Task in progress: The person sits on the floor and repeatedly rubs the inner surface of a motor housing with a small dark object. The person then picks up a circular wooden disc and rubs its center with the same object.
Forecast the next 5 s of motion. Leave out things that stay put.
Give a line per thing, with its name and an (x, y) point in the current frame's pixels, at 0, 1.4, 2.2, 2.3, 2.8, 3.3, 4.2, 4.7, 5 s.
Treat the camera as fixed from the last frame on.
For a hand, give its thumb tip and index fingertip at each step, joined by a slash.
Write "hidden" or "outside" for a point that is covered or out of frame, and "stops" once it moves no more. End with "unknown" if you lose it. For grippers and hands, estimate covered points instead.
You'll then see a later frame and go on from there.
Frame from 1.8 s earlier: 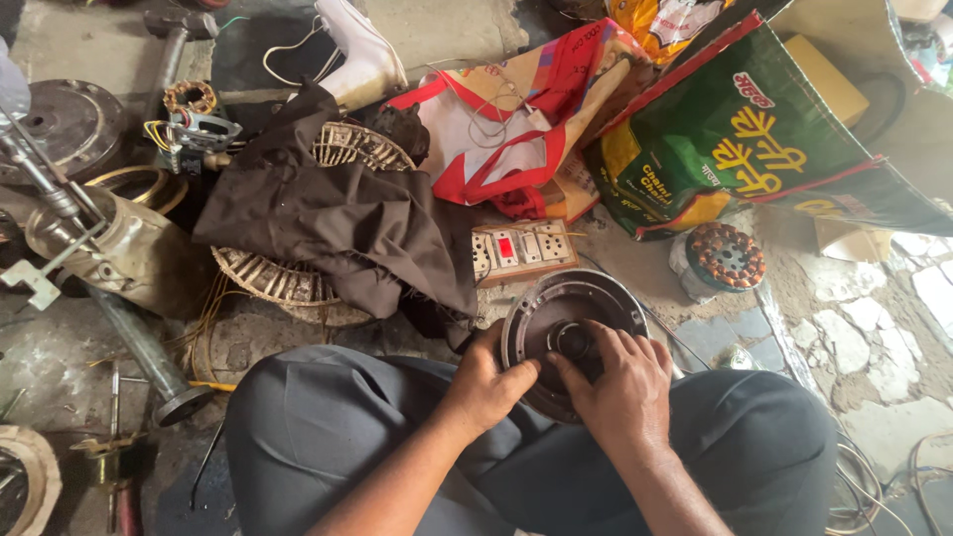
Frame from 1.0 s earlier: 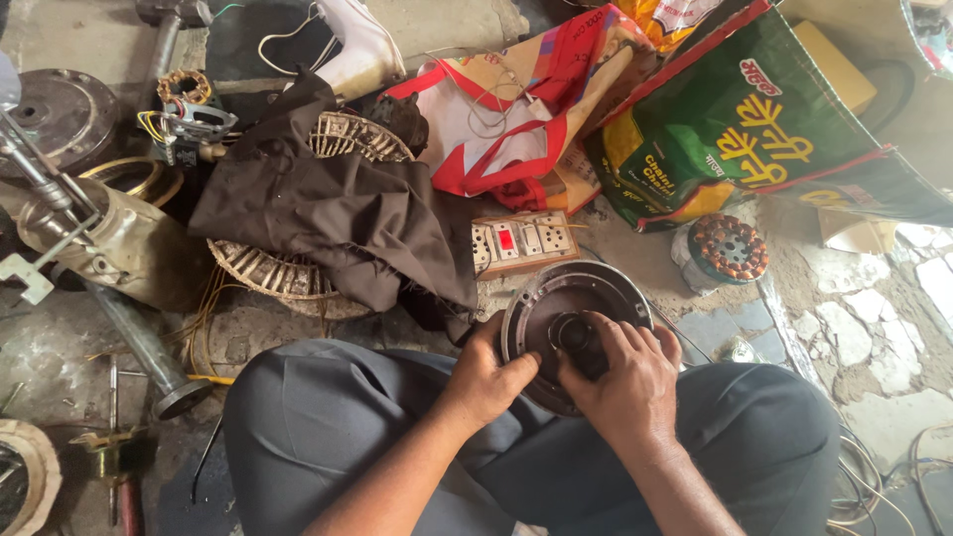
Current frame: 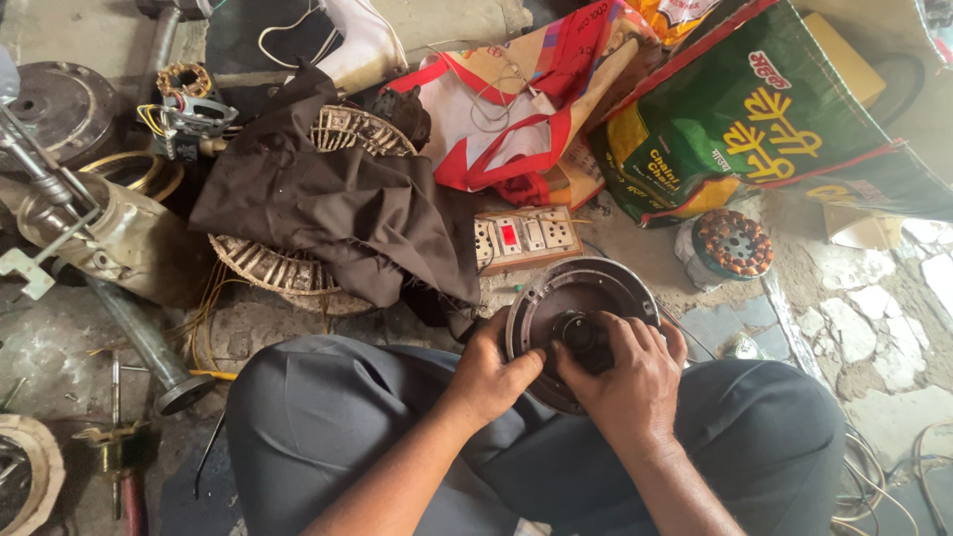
right hand: (557, 347)/(596, 317) (560, 355)/(586, 317) (562, 353)/(592, 319) (561, 351)/(595, 318) (552, 348)/(601, 348) (551, 351)/(600, 329) (564, 360)/(586, 315) (566, 359)/(583, 308) (588, 350)/(625, 284)

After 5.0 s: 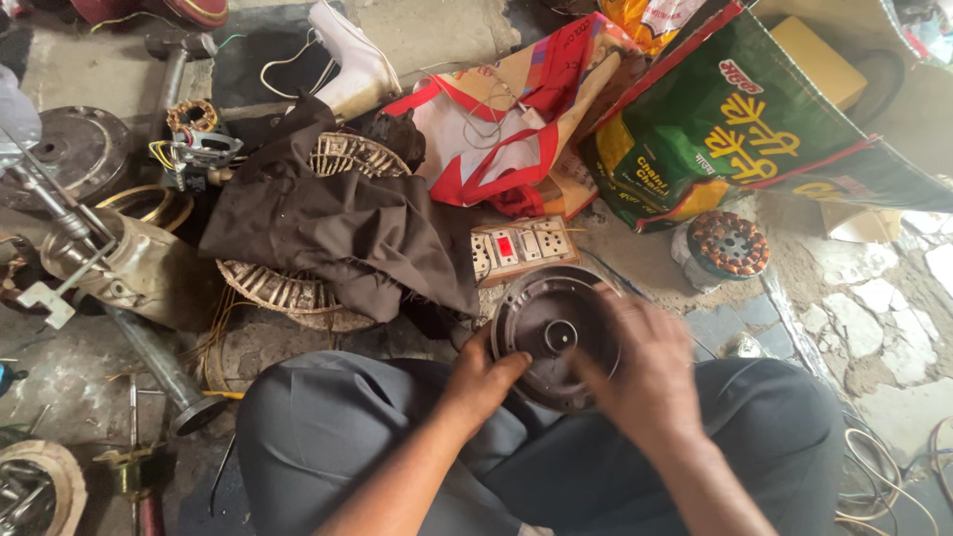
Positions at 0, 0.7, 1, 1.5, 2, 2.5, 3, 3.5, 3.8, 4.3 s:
round motor housing, dark inside and cream outside: (560, 338) (550, 324) (556, 321) (568, 308) (572, 312) (570, 313) (567, 315) (554, 321) stops
small dark metal hub cup with cream end: (560, 337) (547, 321) (554, 321) (564, 308) (580, 312) (581, 315) (577, 317) (569, 322) stops
left hand: (526, 356)/(529, 325) (515, 345)/(513, 317) (527, 343)/(521, 311) (587, 331)/(577, 273) (579, 338)/(578, 291) (572, 338)/(588, 290) (574, 340)/(577, 295) (586, 334)/(558, 311) (586, 335)/(565, 292) (580, 338)/(555, 302)
right hand: (580, 354)/(611, 287) (636, 317)/(589, 315) (632, 325)/(598, 314) (640, 323)/(598, 312) (643, 324)/(597, 315) (640, 326)/(595, 317) (639, 326)/(594, 320) (625, 329)/(583, 324) stops

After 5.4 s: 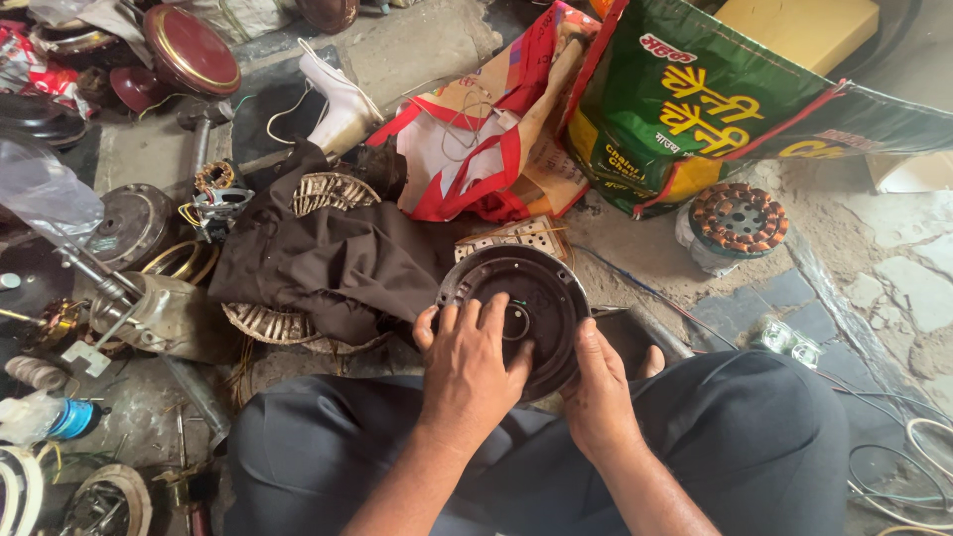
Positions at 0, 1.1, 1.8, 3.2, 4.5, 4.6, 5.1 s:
round motor housing, dark inside and cream outside: (517, 317) (519, 320) (524, 315) (474, 351) stops
small dark metal hub cup with cream end: (514, 320) (516, 321) (520, 314) (473, 350) stops
left hand: (528, 347)/(502, 296) (528, 345)/(504, 297) (499, 326)/(450, 263) (443, 380)/(451, 341) stops
right hand: (593, 328)/(555, 317) (595, 331)/(560, 319) (608, 327)/(570, 313) (474, 377)/(476, 330) (473, 386)/(498, 328) (476, 382)/(494, 332) (475, 384)/(483, 333)

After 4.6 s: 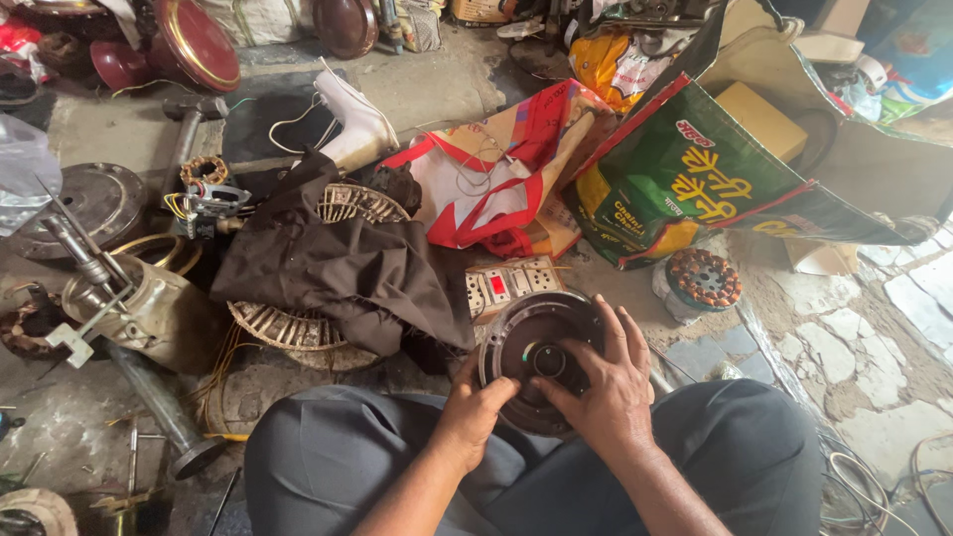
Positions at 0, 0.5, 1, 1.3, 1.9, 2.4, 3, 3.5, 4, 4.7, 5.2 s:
round motor housing, dark inside and cream outside: (548, 360) (544, 361) (546, 362) (546, 361) (535, 365) (534, 364) (546, 373) (533, 367) (519, 371) (436, 388) (434, 386)
small dark metal hub cup with cream end: (549, 360) (544, 360) (545, 359) (546, 360) (535, 361) (534, 362) (551, 372) (645, 339) (633, 342) (632, 349) (624, 346)
left hand: (511, 381)/(513, 345) (511, 383)/(516, 347) (512, 382)/(517, 350) (512, 382)/(517, 346) (502, 382)/(503, 343) (496, 349)/(519, 339) (511, 357)/(528, 350) (477, 343)/(506, 333) (474, 346)/(483, 333) (478, 360)/(506, 383) (462, 355)/(501, 394)
right hand: (538, 386)/(561, 341) (539, 387)/(550, 341) (542, 386)/(555, 337) (544, 385)/(558, 340) (594, 341)/(582, 334) (596, 354)/(570, 351) (539, 399)/(560, 346) (673, 337)/(627, 333) (664, 343)/(616, 339) (651, 358)/(632, 337) (637, 347)/(630, 347)

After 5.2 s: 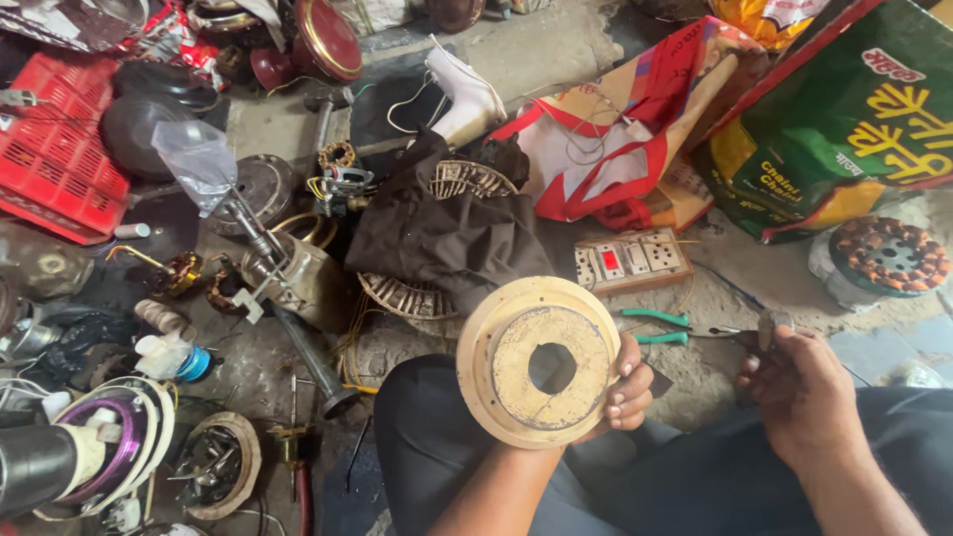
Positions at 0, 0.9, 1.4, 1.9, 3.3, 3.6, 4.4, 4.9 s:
small dark metal hub cup with cream end: (771, 333) (741, 335) (751, 338) (669, 367) (559, 368) stops
left hand: (568, 332)/(610, 377) (587, 339)/(622, 371) (592, 341)/(631, 373) (551, 340)/(598, 359) (540, 341)/(584, 323) (545, 339)/(587, 317) (552, 331)/(599, 313) (548, 334)/(591, 311)
right hand: (790, 335)/(780, 335) (717, 358)/(747, 316) (778, 360)/(756, 309) (671, 374)/(653, 332) (586, 353)/(577, 337) (561, 374)/(562, 340) (548, 392)/(577, 347) (566, 401)/(557, 334)

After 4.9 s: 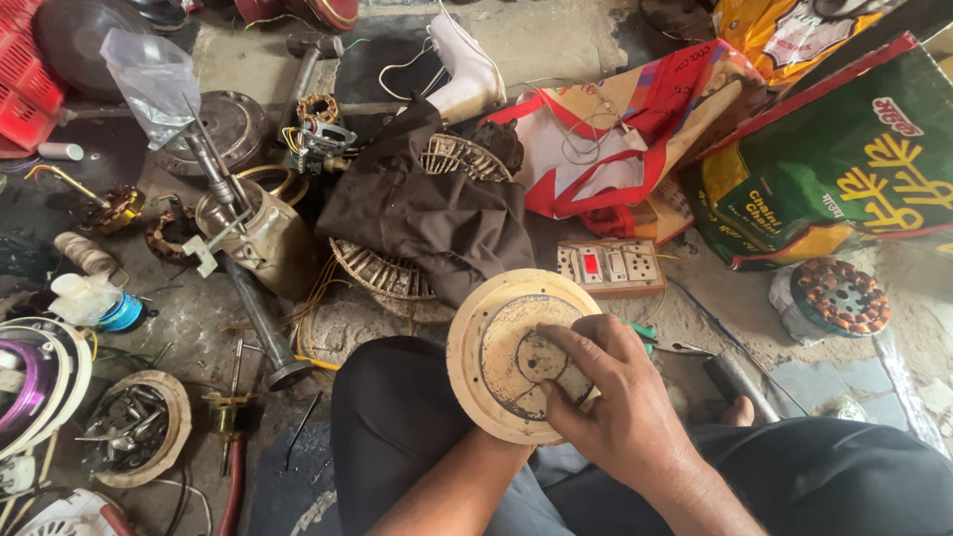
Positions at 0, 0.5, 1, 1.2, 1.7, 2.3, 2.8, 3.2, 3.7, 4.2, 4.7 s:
left hand: (529, 324)/(575, 307) (532, 331)/(580, 310) (538, 325)/(582, 309) (534, 323)/(581, 306) (530, 325)/(578, 305) (525, 325)/(575, 306) (553, 335)/(588, 315) (522, 327)/(574, 310) stops

